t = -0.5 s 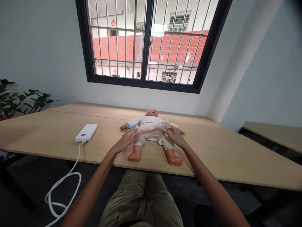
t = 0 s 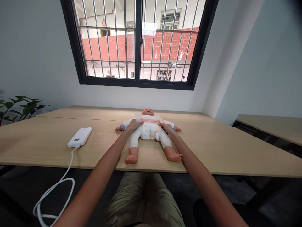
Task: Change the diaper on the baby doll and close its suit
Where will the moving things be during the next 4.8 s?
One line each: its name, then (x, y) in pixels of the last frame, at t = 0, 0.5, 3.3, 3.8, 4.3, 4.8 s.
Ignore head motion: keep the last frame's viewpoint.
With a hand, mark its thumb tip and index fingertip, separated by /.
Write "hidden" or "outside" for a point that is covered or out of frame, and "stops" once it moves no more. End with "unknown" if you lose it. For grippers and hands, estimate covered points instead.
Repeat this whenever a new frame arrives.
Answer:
left hand: (144, 122)/(143, 123) (158, 137)/(163, 129) (133, 128)/(126, 127) (147, 123)/(144, 124) (145, 124)/(146, 125) (144, 124)/(146, 125)

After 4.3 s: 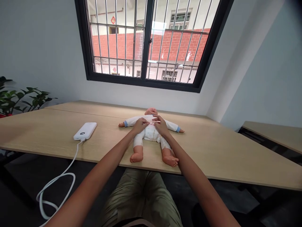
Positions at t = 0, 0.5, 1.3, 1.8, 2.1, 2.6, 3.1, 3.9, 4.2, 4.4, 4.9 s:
left hand: (149, 123)/(150, 125) (148, 123)/(150, 125) (149, 125)/(152, 126) (138, 121)/(140, 121) (147, 121)/(147, 122) (147, 124)/(148, 122) (147, 124)/(148, 120) (148, 124)/(149, 125) stops
right hand: (155, 123)/(152, 116) (155, 122)/(150, 120) (159, 121)/(157, 118) (166, 120)/(165, 121) (158, 120)/(157, 119) (156, 124)/(151, 124) stops

